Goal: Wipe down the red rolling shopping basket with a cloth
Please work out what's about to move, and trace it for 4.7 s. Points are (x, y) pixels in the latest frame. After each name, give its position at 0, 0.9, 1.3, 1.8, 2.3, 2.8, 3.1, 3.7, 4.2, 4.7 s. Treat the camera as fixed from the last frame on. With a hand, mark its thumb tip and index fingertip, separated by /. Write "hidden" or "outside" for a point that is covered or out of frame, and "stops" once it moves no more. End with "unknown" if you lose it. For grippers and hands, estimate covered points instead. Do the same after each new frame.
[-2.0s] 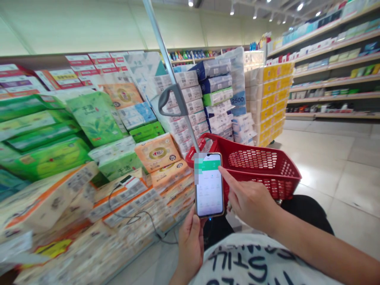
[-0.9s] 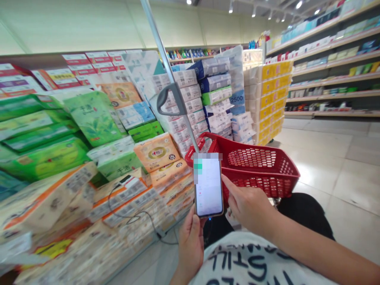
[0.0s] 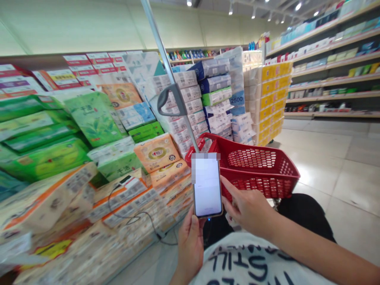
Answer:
smartphone: (207, 186) (203, 184) (203, 184) (204, 185) (204, 185) (203, 184) (203, 184) (203, 184) (202, 185) (198, 184)
small whitish cloth: (232, 220) (231, 230) (231, 231) (232, 231) (232, 233) (231, 233) (231, 234) (230, 234) (229, 232) (226, 229)
right hand: (225, 199)/(221, 177) (218, 212)/(215, 185) (219, 211)/(216, 184) (219, 210)/(215, 185) (216, 213)/(215, 187) (215, 215)/(213, 189) (215, 215)/(213, 190) (215, 214)/(213, 187) (214, 212)/(212, 184) (216, 228)/(200, 214)

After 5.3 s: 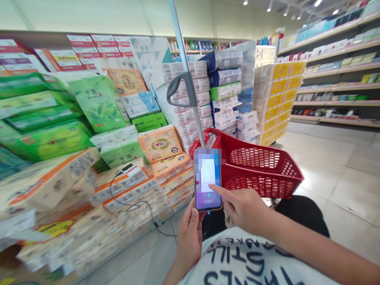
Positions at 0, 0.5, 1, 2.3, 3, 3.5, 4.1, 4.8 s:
smartphone: (208, 180) (209, 180) (206, 179) (160, 168) (164, 166) stops
small whitish cloth: (229, 219) (229, 218) (228, 215) (238, 152) (234, 167) (238, 166) stops
red rolling shopping basket: (254, 167) (254, 167) (254, 167) (254, 167) (242, 166) stops
left hand: (197, 206)/(197, 194) (197, 206)/(198, 194) (194, 203)/(195, 193) (152, 175)/(153, 174) (228, 161)/(229, 158) (229, 159)/(227, 164) stops
right hand: (224, 199)/(212, 182) (225, 198)/(213, 179) (225, 193)/(216, 174) (237, 147)/(241, 138) (239, 167)/(231, 163) (240, 167)/(237, 164) (244, 168)/(241, 164) (242, 165)/(242, 167)

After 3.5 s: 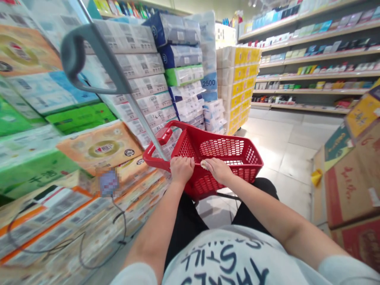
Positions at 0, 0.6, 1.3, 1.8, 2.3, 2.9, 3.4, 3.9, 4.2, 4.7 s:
small whitish cloth: (205, 165) (208, 166) (208, 164) (210, 166) (211, 167) (211, 167) (212, 167) (231, 159) (222, 165) (220, 166)
right hand: (207, 166)/(204, 163) (212, 166)/(208, 162) (210, 163)/(210, 165) (214, 169)/(211, 163) (218, 172)/(210, 166) (218, 173)/(211, 165) (222, 173)/(213, 165) (231, 160)/(229, 150) (225, 168)/(221, 161) (221, 163)/(220, 166)

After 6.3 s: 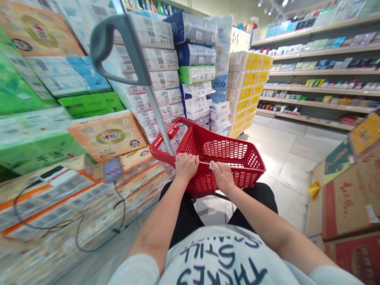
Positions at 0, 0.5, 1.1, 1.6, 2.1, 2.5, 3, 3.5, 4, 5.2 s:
small whitish cloth: (212, 166) (208, 164) (208, 165) (211, 165) (211, 166) (208, 173) (211, 180) (210, 176) (217, 180) (204, 177)
right hand: (214, 167)/(211, 162) (211, 165)/(207, 163) (213, 169)/(205, 161) (216, 169)/(208, 162) (218, 178)/(209, 173) (213, 181)/(205, 178) (211, 184)/(205, 181) (212, 182)/(207, 178) (215, 182)/(210, 179) (206, 182)/(202, 178)

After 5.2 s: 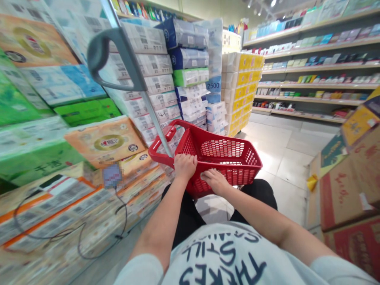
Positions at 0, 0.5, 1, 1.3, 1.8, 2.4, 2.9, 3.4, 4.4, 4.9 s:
small whitish cloth: (204, 177) (205, 177) (210, 180) (204, 176) (210, 179) (217, 180) (219, 170) (224, 177) (239, 179) (243, 173)
right hand: (206, 181)/(201, 177) (206, 181)/(201, 178) (209, 184)/(206, 183) (207, 179)/(202, 177) (208, 183)/(204, 180) (215, 181)/(210, 178) (222, 175)/(217, 172) (227, 181)/(220, 178) (241, 177)/(235, 176) (248, 176)/(241, 174)

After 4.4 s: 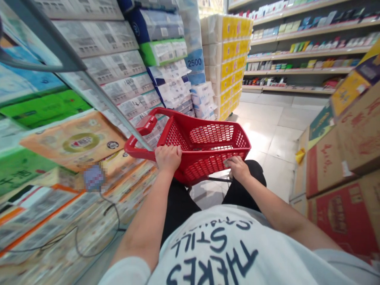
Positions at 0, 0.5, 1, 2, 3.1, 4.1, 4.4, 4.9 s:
small whitish cloth: (228, 163) (232, 157) (230, 157) (216, 155) (195, 161) (196, 159) (199, 161) (206, 162)
left hand: (179, 147)/(178, 151) (178, 147)/(177, 151) (179, 147)/(178, 151) (179, 147)/(177, 152) (178, 149)/(178, 151) (192, 166)/(191, 154) (195, 164)/(189, 153) (190, 165)/(188, 152)
right hand: (229, 161)/(224, 161) (236, 159)/(230, 158) (234, 157)/(228, 156) (219, 154)/(214, 155) (199, 164)/(193, 164) (200, 165)/(194, 163) (201, 166)/(196, 163) (203, 164)/(199, 164)

